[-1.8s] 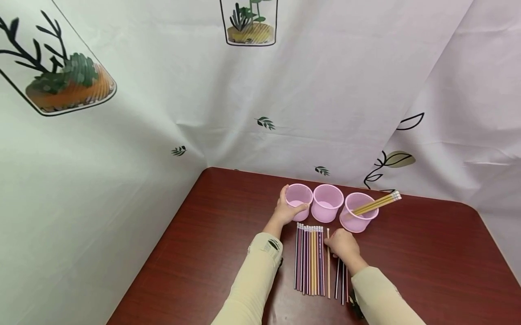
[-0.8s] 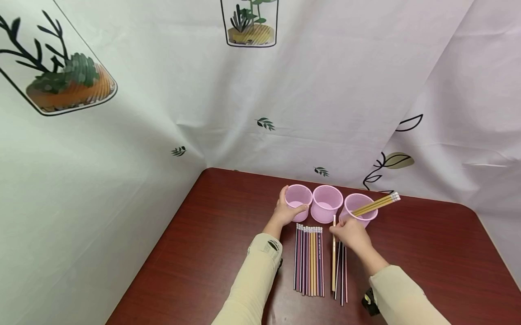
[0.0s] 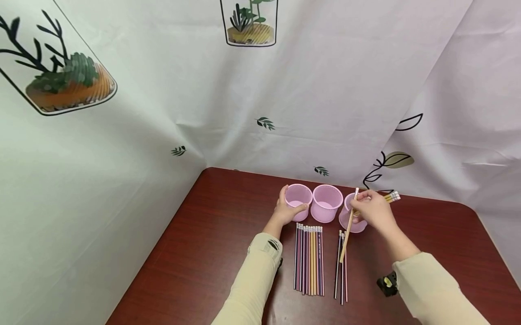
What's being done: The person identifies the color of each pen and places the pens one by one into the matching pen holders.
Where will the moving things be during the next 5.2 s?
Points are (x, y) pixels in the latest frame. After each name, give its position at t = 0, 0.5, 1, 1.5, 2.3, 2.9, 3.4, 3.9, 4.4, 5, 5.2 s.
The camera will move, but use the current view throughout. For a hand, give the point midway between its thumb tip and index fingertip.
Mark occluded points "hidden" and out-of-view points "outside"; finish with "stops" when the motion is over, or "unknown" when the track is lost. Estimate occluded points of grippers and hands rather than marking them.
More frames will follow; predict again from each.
yellow pencil: (349, 226) (359, 210) (373, 191) (381, 190) (378, 206) (378, 207) (378, 207) hidden hidden hidden hidden
right hand: (354, 202) (366, 188) (388, 176) (398, 180) (390, 204) (390, 205) (394, 203) (380, 193) (314, 244) (314, 249) (316, 249)

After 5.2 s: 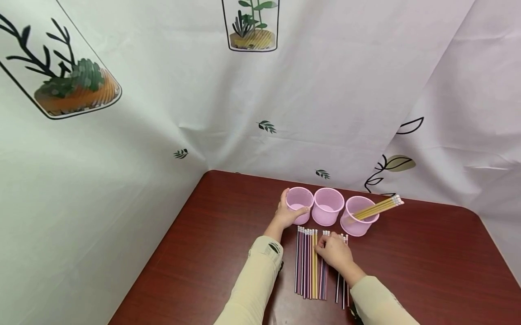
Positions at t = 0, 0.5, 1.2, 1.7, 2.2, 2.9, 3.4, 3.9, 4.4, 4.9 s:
yellow pencil: (316, 265) (319, 264) (321, 260) (326, 252) (332, 237) (341, 224) (348, 213) (355, 204) (368, 192) (381, 187)
right hand: (317, 252) (320, 252) (320, 246) (323, 238) (333, 222) (344, 206) (352, 196) (362, 188) (377, 179) (396, 176)

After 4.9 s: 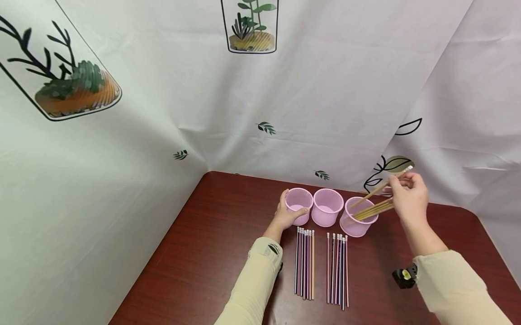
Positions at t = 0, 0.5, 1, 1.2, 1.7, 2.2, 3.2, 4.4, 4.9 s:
yellow pencil: (380, 188) (381, 198) (378, 208) (379, 210) (379, 211) (378, 210) hidden hidden hidden
right hand: (395, 177) (393, 190) (387, 204) (388, 208) (387, 210) (387, 208) (317, 244) (313, 254) (314, 255)

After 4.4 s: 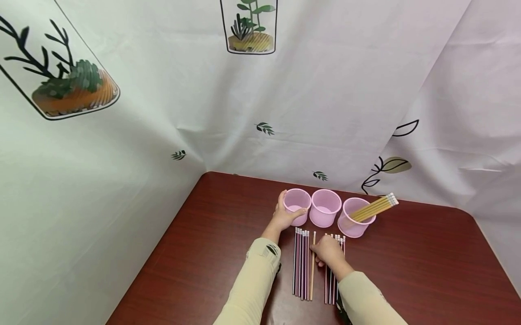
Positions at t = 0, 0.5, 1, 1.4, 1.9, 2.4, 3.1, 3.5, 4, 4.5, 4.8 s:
yellow pencil: (313, 265) (313, 266) (315, 263) (316, 258) (317, 248) (326, 234) (335, 218) (341, 210) (346, 202) (360, 190) (371, 186)
right hand: (311, 255) (312, 256) (313, 252) (314, 243) (315, 232) (326, 218) (337, 203) (343, 196) (353, 188) (370, 177) (383, 179)

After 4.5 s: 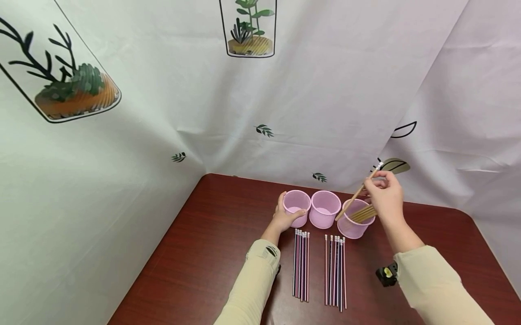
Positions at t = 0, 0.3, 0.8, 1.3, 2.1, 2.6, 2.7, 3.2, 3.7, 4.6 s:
yellow pencil: (359, 191) (370, 187) (379, 201) (377, 212) (374, 212) hidden hidden hidden hidden hidden
right hand: (369, 178) (381, 180) (391, 193) (387, 209) (382, 214) (376, 224) (370, 230) (347, 254) (347, 256) (352, 252)

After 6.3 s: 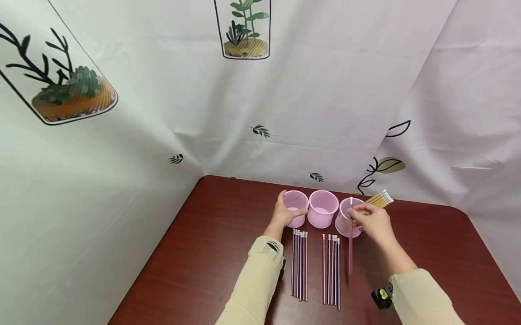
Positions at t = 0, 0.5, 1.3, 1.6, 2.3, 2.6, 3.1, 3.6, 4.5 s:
red striped pencil: (351, 237) (351, 221) (345, 188) (337, 193) (331, 204) stops
right hand: (350, 211) (352, 196) (353, 175) (348, 184) (342, 196) (346, 196) (351, 195) (335, 233) (330, 252)

